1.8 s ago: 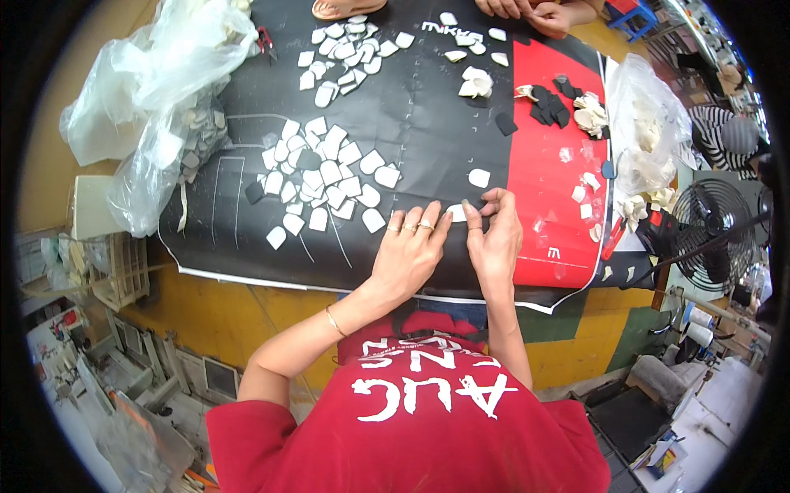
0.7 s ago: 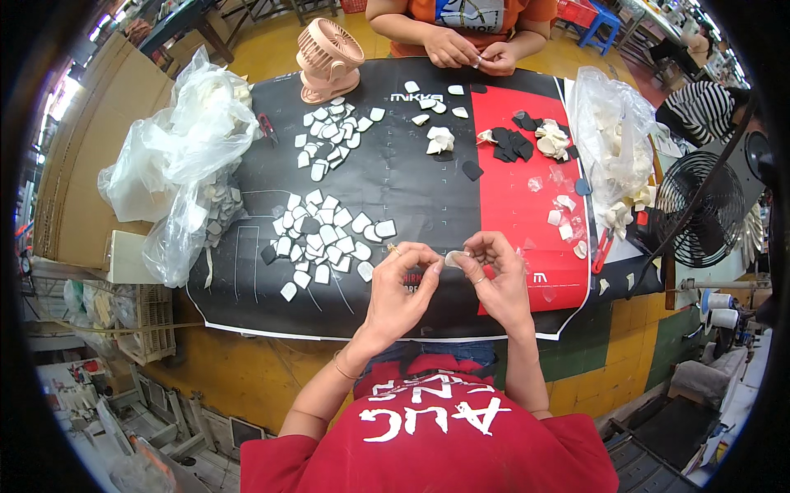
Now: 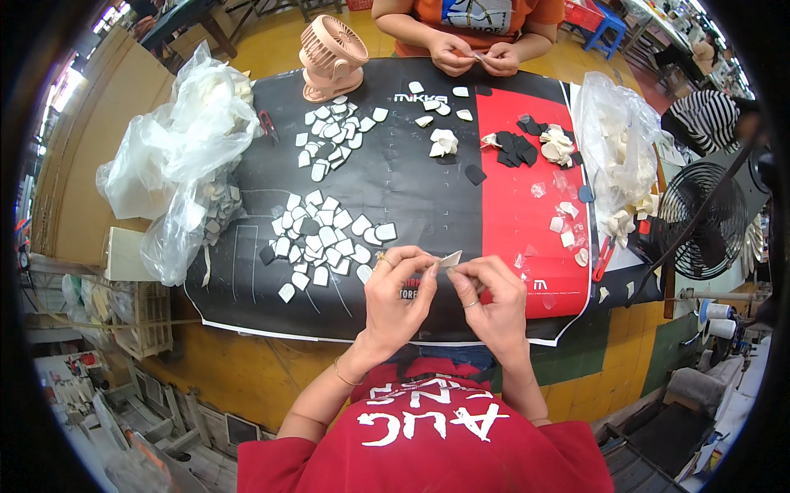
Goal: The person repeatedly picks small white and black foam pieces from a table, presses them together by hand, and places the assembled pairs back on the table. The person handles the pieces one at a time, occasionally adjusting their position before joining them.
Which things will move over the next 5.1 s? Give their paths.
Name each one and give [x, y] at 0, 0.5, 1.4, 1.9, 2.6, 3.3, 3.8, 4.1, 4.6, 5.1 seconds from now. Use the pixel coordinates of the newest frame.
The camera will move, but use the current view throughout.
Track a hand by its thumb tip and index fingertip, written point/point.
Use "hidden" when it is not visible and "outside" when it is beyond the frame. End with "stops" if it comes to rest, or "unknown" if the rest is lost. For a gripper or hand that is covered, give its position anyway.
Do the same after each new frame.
white foam piece: [451, 259] [454, 260] [458, 261] [458, 262] [431, 249] [483, 257] [488, 262] [460, 265] stops
black foam piece: [474, 175] [474, 175] [474, 175] [474, 175] [474, 175] [474, 175] [453, 250] [451, 260] [444, 266] [445, 266]
left hand: [432, 268]/[431, 260] [441, 277]/[442, 268] [441, 277]/[443, 267] [443, 278]/[445, 268] [417, 257]/[417, 253] [455, 239]/[456, 222] [458, 279]/[454, 247] [444, 297]/[438, 266] [445, 299]/[441, 274] [446, 299]/[443, 274]
right hand: [454, 276]/[461, 270] [456, 276]/[460, 270] [456, 278]/[458, 271] [456, 278]/[459, 274] [517, 251]/[522, 252] [488, 258]/[485, 255] [493, 263]/[492, 262] [464, 263]/[465, 261] [457, 257]/[461, 256] [459, 257]/[462, 257]

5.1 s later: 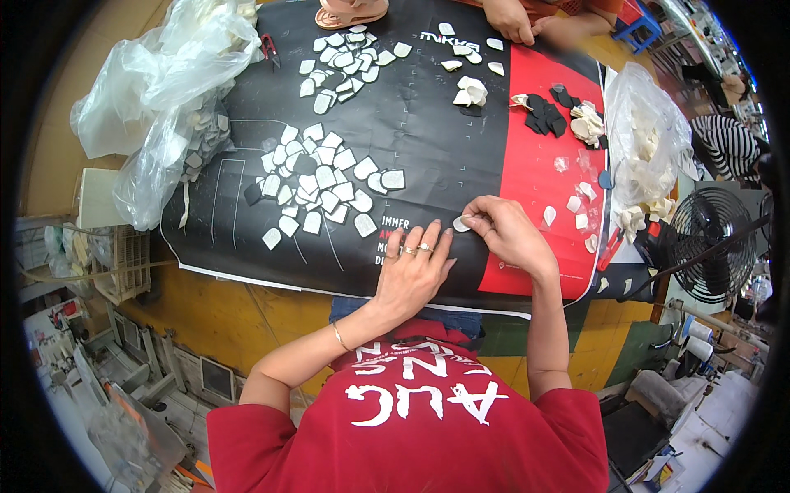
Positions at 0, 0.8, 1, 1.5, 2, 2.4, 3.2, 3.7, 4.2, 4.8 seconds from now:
white foam piece: [462, 224] [458, 224] [459, 225] [458, 226] [463, 221] [376, 172] hidden hidden hidden hidden
bunch of black foam pieces: [544, 116] [544, 116] [544, 116] [544, 116] [544, 116] [544, 116] [536, 100] [562, 122] [483, 154] [485, 161]
left hand: [446, 261]/[448, 233] [447, 261]/[450, 231] [447, 260]/[452, 229] [446, 261]/[451, 230] [447, 258]/[452, 228] [390, 219]/[367, 181] [407, 240]/[408, 211] [411, 230]/[403, 195] [405, 228]/[395, 209] [407, 225]/[394, 203]
right hand: [468, 218]/[470, 218] [465, 217]/[468, 218] [463, 221]/[468, 219] [464, 219]/[473, 214] [484, 216]/[494, 200] [513, 195]/[520, 187] [541, 120]/[544, 105] [576, 131]/[579, 118] [493, 167]/[504, 139] [394, 146]/[401, 139]

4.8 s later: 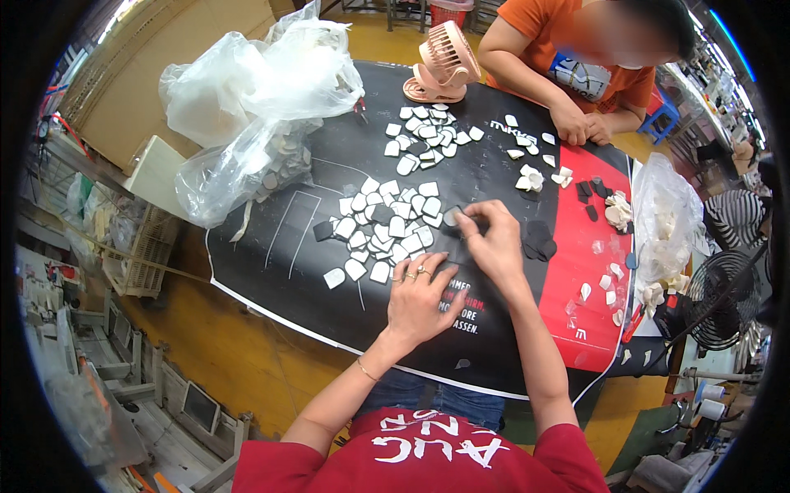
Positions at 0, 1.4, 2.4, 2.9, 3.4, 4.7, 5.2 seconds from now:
white foam piece: [452, 217] hidden [494, 312] [507, 304] [501, 301] [495, 298] [494, 298]
black foam piece: [453, 253] [492, 294] [483, 278] [486, 279] [488, 297] hidden hidden
left hand: [461, 291]/[453, 269] [476, 313]/[481, 302] [482, 319]/[486, 310] [475, 297]/[481, 279] [474, 319]/[481, 293] [464, 323]/[484, 296] [462, 322]/[482, 297]
right hand: [461, 217]/[466, 213] [489, 313]/[496, 307] [496, 329]/[511, 313] [511, 312]/[509, 306] [507, 304]/[507, 302] [498, 299]/[500, 300] [495, 301]/[503, 304]

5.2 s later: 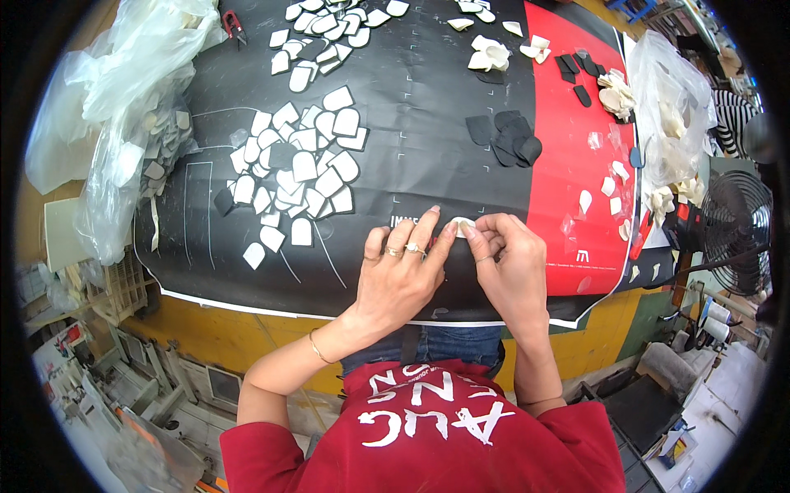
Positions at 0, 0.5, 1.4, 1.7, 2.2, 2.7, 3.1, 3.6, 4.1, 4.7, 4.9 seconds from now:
white foam piece: [463, 227] [461, 226] [362, 173] [343, 173] stops
black foam piece: hidden hidden hidden hidden [513, 177] [476, 229] [523, 217] [498, 225] stops
black foam piece: hidden hidden hidden hidden hidden hidden [460, 238] hidden hidden [444, 214] [444, 214]
black foam piece: hidden hidden hidden hidden hidden hidden hidden hidden [502, 150] [516, 152] [521, 155]
left hand: [429, 258]/[448, 225] [427, 254]/[447, 225] [373, 222]/[347, 177] [400, 232]/[387, 191] [493, 188]/[488, 171] [457, 225]/[456, 226] [437, 241]/[436, 240] [455, 183]/[448, 167] [457, 158]/[451, 147] [434, 165]/[439, 154] [434, 182]/[433, 170]
right hand: [467, 228]/[477, 229] [471, 226]/[486, 219] [517, 175]/[536, 158] [516, 165]/[527, 150] [519, 196]/[529, 181] [493, 237]/[491, 229] [525, 221]/[520, 226] [509, 185]/[517, 173] [503, 180]/[508, 168] [481, 168]/[487, 140] [488, 173]/[500, 149]

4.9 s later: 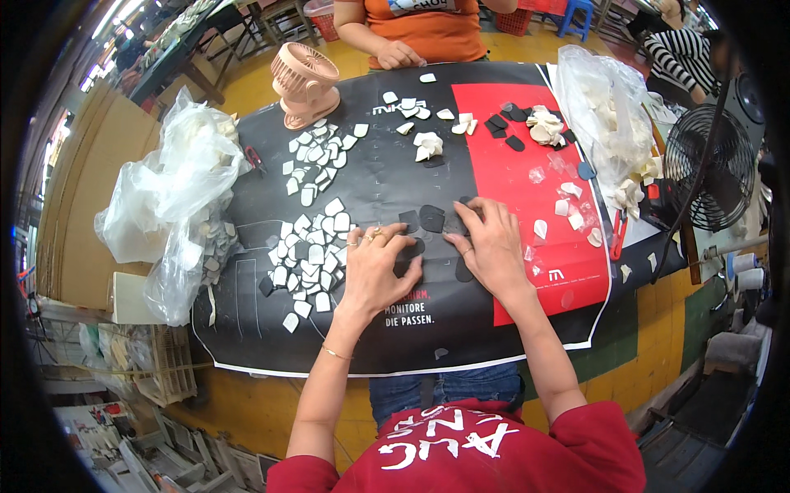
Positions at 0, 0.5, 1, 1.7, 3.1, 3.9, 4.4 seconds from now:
white foam piece: [541, 229] [541, 229] [541, 229] [541, 229] [532, 222] [475, 305] [475, 276]
black foam piece: hidden hidden [466, 227] [467, 226] [453, 238] stops
black foam piece: [432, 218] [449, 219] hidden hidden [433, 209] stops
left hand: [413, 252]/[410, 243] [450, 225]/[448, 213] [452, 230]/[452, 224] [453, 215]/[451, 207] [443, 294]/[446, 271] [467, 317]/[466, 310] [471, 300]/[468, 286]
right hand: [454, 235]/[459, 213] [467, 230]/[469, 221] [479, 228]/[473, 216] [486, 241]/[472, 222] [531, 225]/[539, 220] [477, 314]/[476, 300] [483, 276]/[481, 267]

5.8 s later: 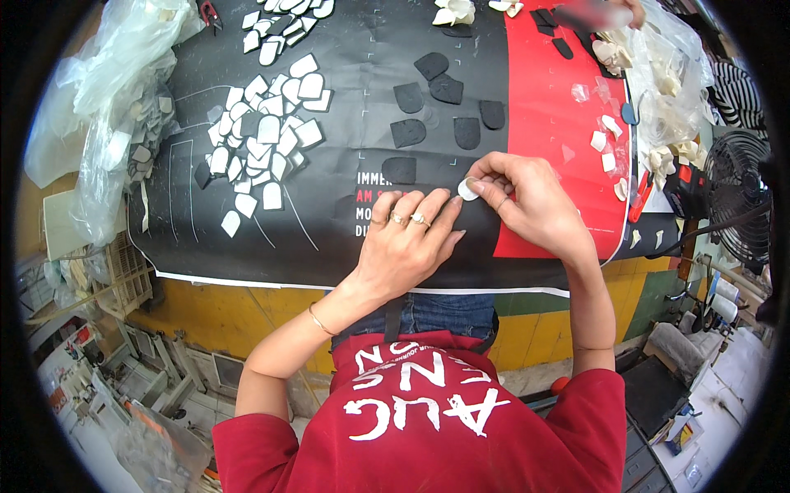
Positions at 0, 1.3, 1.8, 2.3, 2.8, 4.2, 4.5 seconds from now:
white foam piece: [468, 189] [467, 185] [468, 183] [365, 200] [299, 183] stops
white foam piece: [599, 141] [599, 141] [599, 141] [593, 140] [552, 165] [448, 201] [447, 199]
black foam piece: [399, 170] [399, 170] [399, 170] [399, 170] [399, 170] [435, 213] [435, 210]
left hand: [450, 233]/[453, 203] [448, 232]/[458, 197] [447, 229]/[454, 196] [359, 237]/[351, 213] [404, 235]/[397, 198] [436, 240]/[423, 205] [440, 243]/[431, 208]
right hand: [475, 182]/[477, 178] [477, 174]/[495, 165] [477, 160]/[499, 151] [584, 141]/[601, 144] [564, 164]/[553, 171] [459, 194]/[460, 188] [458, 192]/[459, 188]

